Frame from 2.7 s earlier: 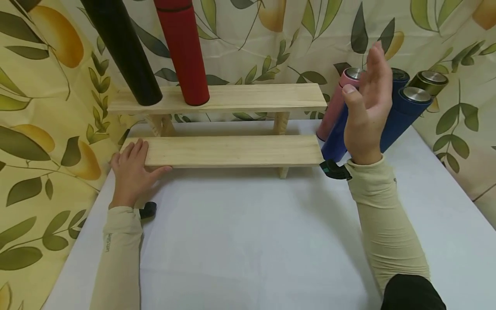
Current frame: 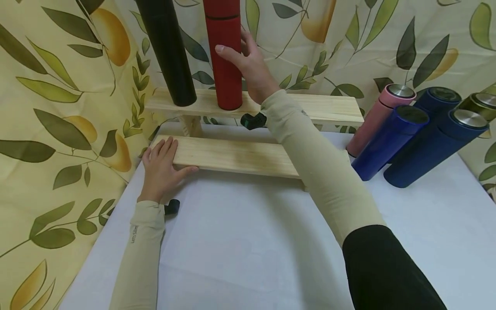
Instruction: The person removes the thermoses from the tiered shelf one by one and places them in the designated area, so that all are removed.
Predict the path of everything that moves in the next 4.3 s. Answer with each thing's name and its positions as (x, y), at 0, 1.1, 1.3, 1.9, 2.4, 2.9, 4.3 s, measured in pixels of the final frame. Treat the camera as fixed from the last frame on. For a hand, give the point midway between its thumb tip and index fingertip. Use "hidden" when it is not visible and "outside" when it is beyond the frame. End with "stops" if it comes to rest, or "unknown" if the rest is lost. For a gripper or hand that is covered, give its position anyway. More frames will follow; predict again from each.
red thermos: (225, 47) (240, 52) (242, 55) (274, 48) (304, 64) (342, 83) (436, 132)
right hand: (236, 40) (240, 51) (242, 56) (269, 56) (299, 72) (334, 87) (423, 130)

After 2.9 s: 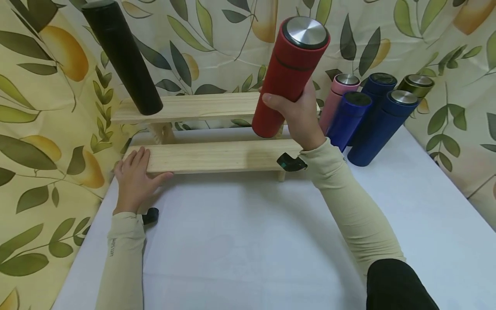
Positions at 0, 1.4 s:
red thermos: (288, 77) (372, 113)
right hand: (280, 82) (361, 112)

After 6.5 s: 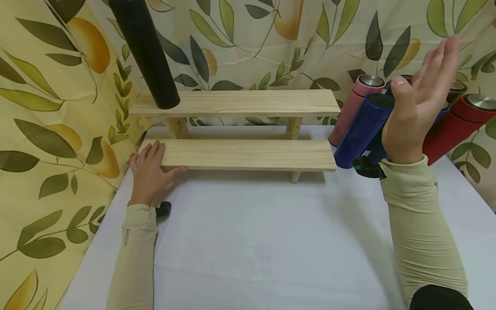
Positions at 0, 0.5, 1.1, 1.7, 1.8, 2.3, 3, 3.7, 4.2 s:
right hand: (431, 63) (384, 62) (304, 60) (242, 59) (234, 58) (204, 60) (168, 56) (156, 60) unknown

